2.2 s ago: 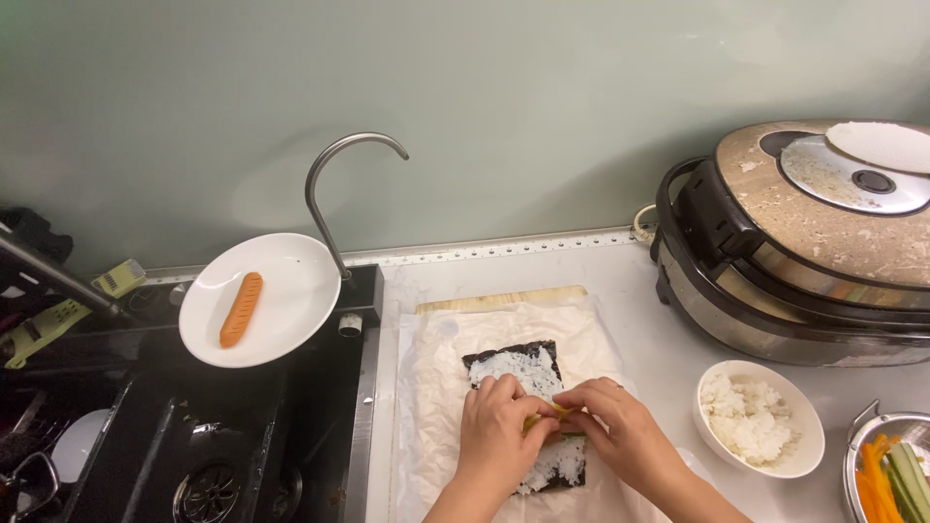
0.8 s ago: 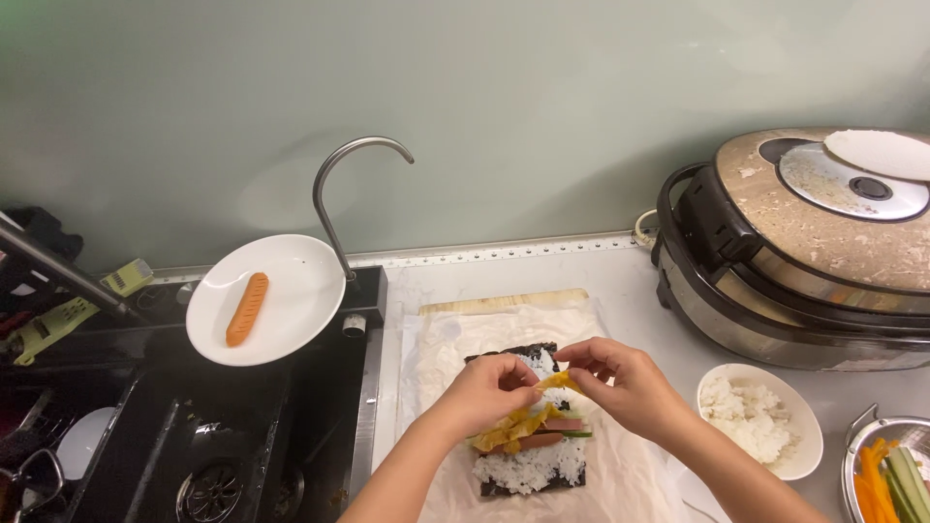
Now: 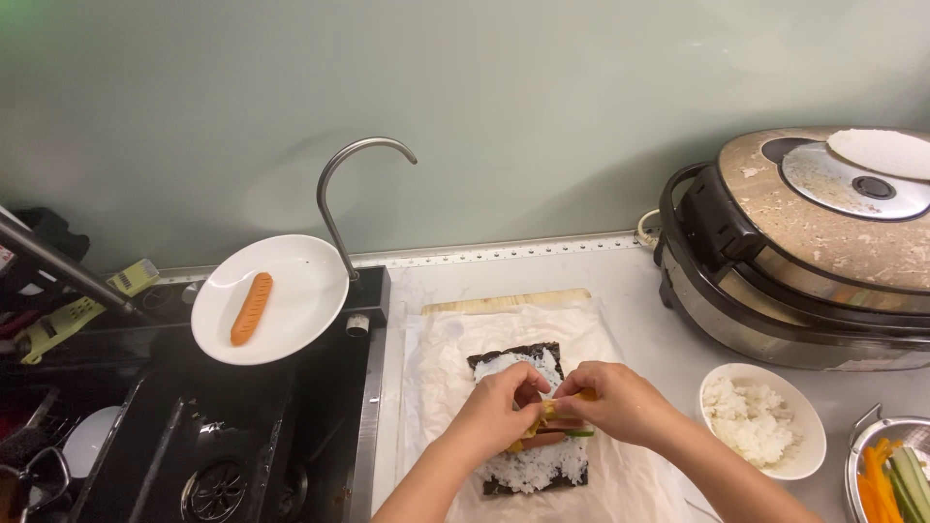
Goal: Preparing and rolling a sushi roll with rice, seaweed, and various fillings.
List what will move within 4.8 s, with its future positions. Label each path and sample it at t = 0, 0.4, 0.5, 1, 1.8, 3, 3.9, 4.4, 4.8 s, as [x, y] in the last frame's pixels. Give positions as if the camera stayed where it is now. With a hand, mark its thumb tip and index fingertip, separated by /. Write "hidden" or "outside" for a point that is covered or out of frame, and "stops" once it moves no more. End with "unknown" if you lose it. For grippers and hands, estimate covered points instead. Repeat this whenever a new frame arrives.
yellow omelette strips: [541, 420] [546, 413] [539, 414] [542, 417] [560, 411] [496, 426] [507, 426] [521, 419] [533, 414]
left hand: [540, 408]/[541, 394] [538, 407]/[545, 392] [534, 396]/[544, 379] [534, 419]/[544, 377] [545, 410]/[551, 410] [496, 459]/[486, 428] [487, 447]/[480, 429] [491, 449]/[491, 423] [487, 437]/[495, 424]
right hand: [555, 406]/[564, 406] [581, 388]/[583, 387] [584, 383]/[576, 376] [558, 414]/[559, 400] [577, 396]/[571, 393] [521, 438]/[527, 429] [521, 434]/[527, 427] [533, 389]/[526, 393] [582, 348]/[577, 356]

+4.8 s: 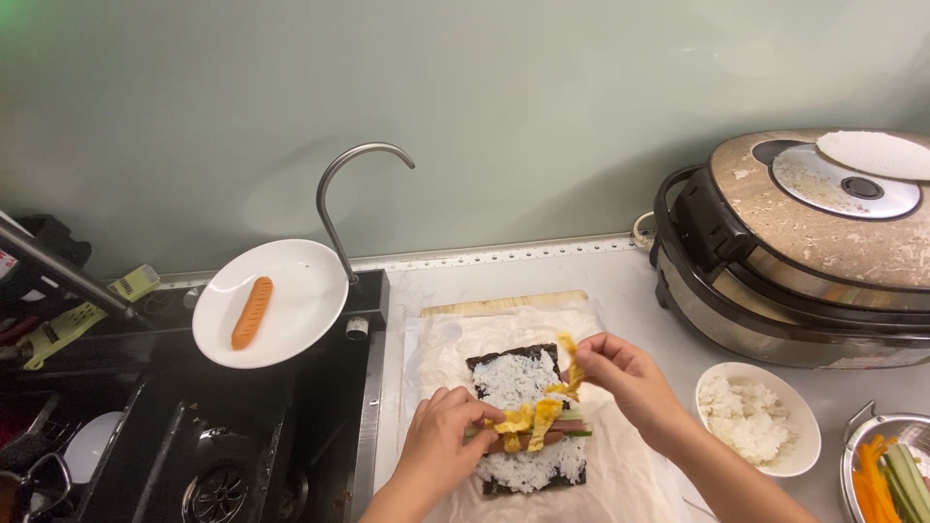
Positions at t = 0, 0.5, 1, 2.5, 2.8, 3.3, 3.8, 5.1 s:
yellow omelette strips: [535, 415] [532, 425] [533, 422] [561, 416] [544, 415] [531, 420] [538, 418] [505, 423]
left hand: [490, 439]/[497, 426] [520, 435]/[518, 418] [513, 418]/[514, 412] [548, 426]/[542, 418] [543, 399]/[543, 352] [515, 426]/[513, 420] [511, 432]/[510, 424] [483, 443]/[485, 409]
right hand: [583, 350]/[578, 358] [548, 411]/[562, 409] [548, 410]/[564, 406] [601, 384]/[600, 387] [554, 392]/[544, 380] [553, 419]/[549, 410] [561, 433]/[547, 396] [504, 444]/[498, 400]

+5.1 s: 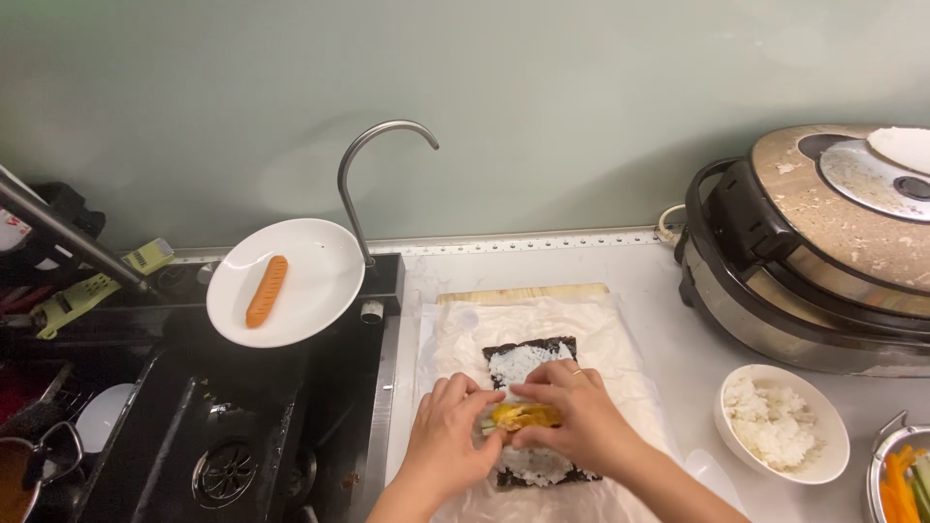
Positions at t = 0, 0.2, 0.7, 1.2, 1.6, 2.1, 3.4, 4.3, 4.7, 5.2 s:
yellow omelette strips: [522, 415] [550, 412] [561, 412] [561, 410] [551, 412] [538, 414] hidden hidden hidden hidden
seaweed sheet with rice (sushi roll): [538, 411] [538, 411] [538, 411] [536, 405] [534, 402] [534, 396] [536, 389] stops
left hand: [499, 434]/[502, 400] [525, 428]/[526, 400] [542, 440]/[544, 396] [560, 482]/[541, 401] [560, 469]/[541, 403] [541, 461]/[532, 403] [527, 382]/[520, 397] [524, 379]/[514, 375] [501, 366]/[499, 379] [502, 375]/[494, 386]
right hand: [521, 437]/[515, 392] [571, 391]/[560, 372] [594, 486]/[591, 457] [582, 455]/[586, 448] [567, 467]/[552, 395] [577, 438]/[549, 400] [558, 383]/[558, 371] [561, 426]/[538, 386] [551, 426]/[538, 388] [560, 428]/[538, 387]

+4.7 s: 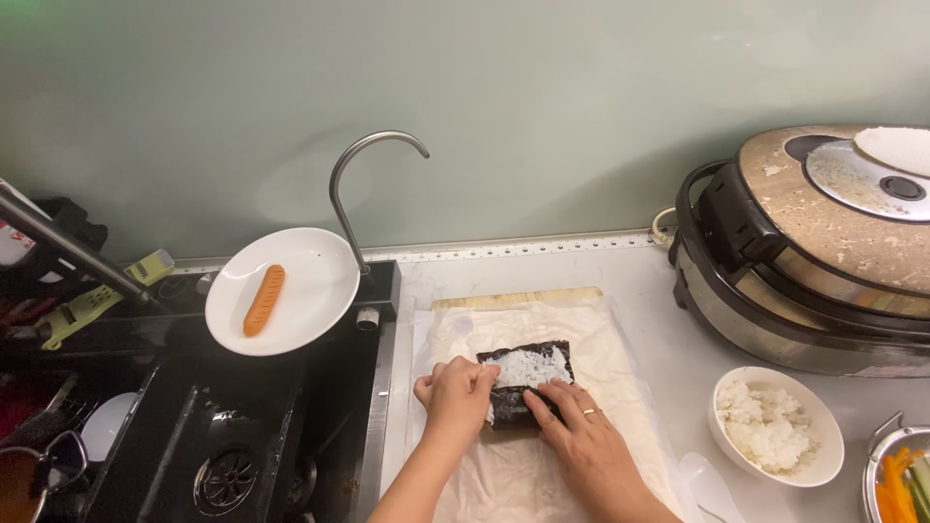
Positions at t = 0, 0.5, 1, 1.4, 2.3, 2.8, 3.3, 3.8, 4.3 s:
seaweed sheet with rice (sushi roll): [525, 394] [524, 394] [526, 388] [525, 386] [521, 381] [525, 381] [525, 378] [521, 379] [548, 387]
left hand: [495, 371]/[493, 384] [495, 380]/[488, 392] [527, 433]/[518, 384] [532, 424]/[518, 388] [517, 409]/[521, 378] [518, 411]/[518, 376] [521, 412]/[519, 381] [518, 415]/[515, 387] [532, 432]/[520, 358]
right hand: [544, 431]/[531, 393] [553, 433]/[531, 392] [543, 431]/[536, 384] [543, 423]/[535, 379] [547, 408]/[540, 376] [548, 412]/[536, 372] [535, 381]/[531, 368] [523, 380]/[522, 374] [644, 382]/[643, 376]

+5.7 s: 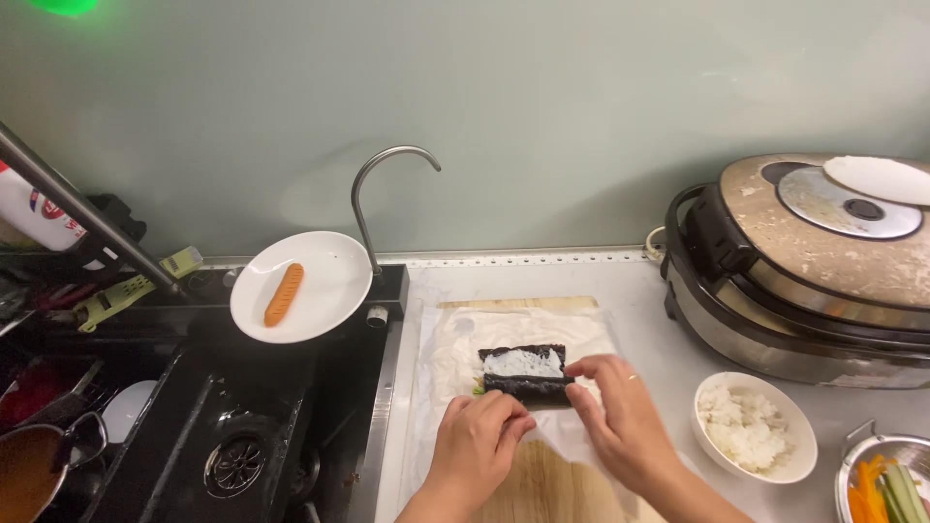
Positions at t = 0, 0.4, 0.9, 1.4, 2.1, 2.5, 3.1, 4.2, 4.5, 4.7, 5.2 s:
seaweed sheet with rice (sushi roll): [525, 379] [525, 379] [521, 357] [518, 342] [513, 344] [519, 343] [525, 344] [520, 343] [518, 343] [525, 334] [525, 335]
white parchment paper sheet: [523, 400] [507, 375] [523, 356] [518, 355] [523, 358] [522, 364] [529, 363] [524, 350] [528, 349] stops
left hand: [529, 421]/[518, 425] [574, 442]/[572, 427] [537, 414]/[519, 360] [529, 386]/[517, 354] [528, 388]/[510, 349] [524, 387]/[526, 357] [529, 390]/[534, 367] [529, 399]/[517, 357] [525, 386]/[519, 349] [525, 389]/[516, 343] [535, 377]/[524, 343]
right hand: [565, 402]/[569, 378] [562, 341]/[559, 328] [538, 409]/[537, 368] [530, 384]/[527, 351] [527, 388]/[524, 339] [547, 329]/[562, 315] [550, 298]/[547, 302] [526, 395]/[528, 344] [530, 385]/[528, 334] [538, 390]/[538, 340] [540, 381]/[538, 332]

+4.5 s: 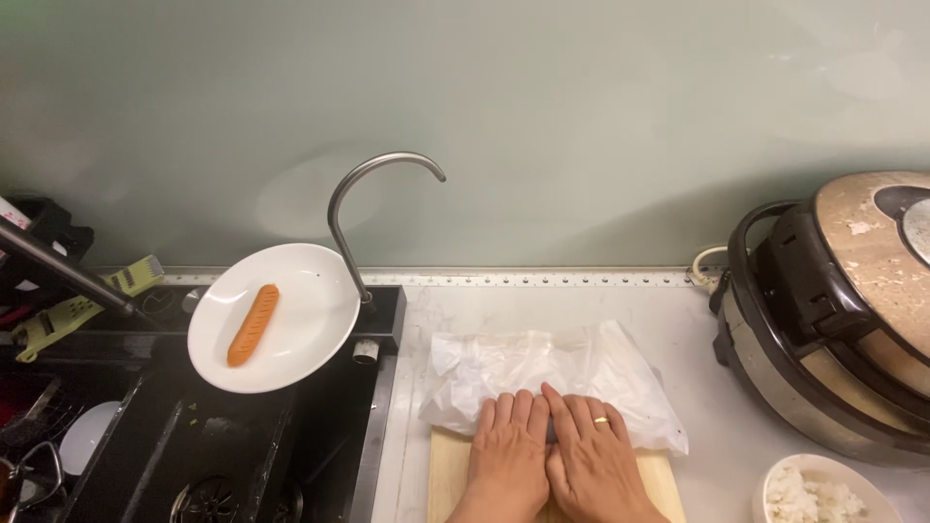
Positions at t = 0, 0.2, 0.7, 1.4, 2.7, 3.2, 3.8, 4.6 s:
seaweed sheet with rice (sushi roll): [549, 429] [560, 428] [559, 422] [574, 453] [566, 430] [574, 426] [585, 422] hidden
white parchment paper sheet: [549, 386] [554, 386] [553, 382] [566, 394] [564, 388] [569, 377] [556, 385] [565, 385]
left hand: [549, 450]/[542, 401] [549, 456]/[540, 399] [562, 442]/[549, 396] [554, 465]/[558, 424] [564, 445]/[558, 398] [569, 444]/[560, 386] [571, 455]/[577, 400] [565, 462]/[561, 406]
right hand: [556, 450]/[554, 386] [567, 460]/[569, 399] [568, 446]/[566, 382] [564, 329]/[569, 307] [576, 451]/[570, 388] [577, 443]/[576, 380] [575, 351]/[581, 320] [576, 469]/[573, 405]

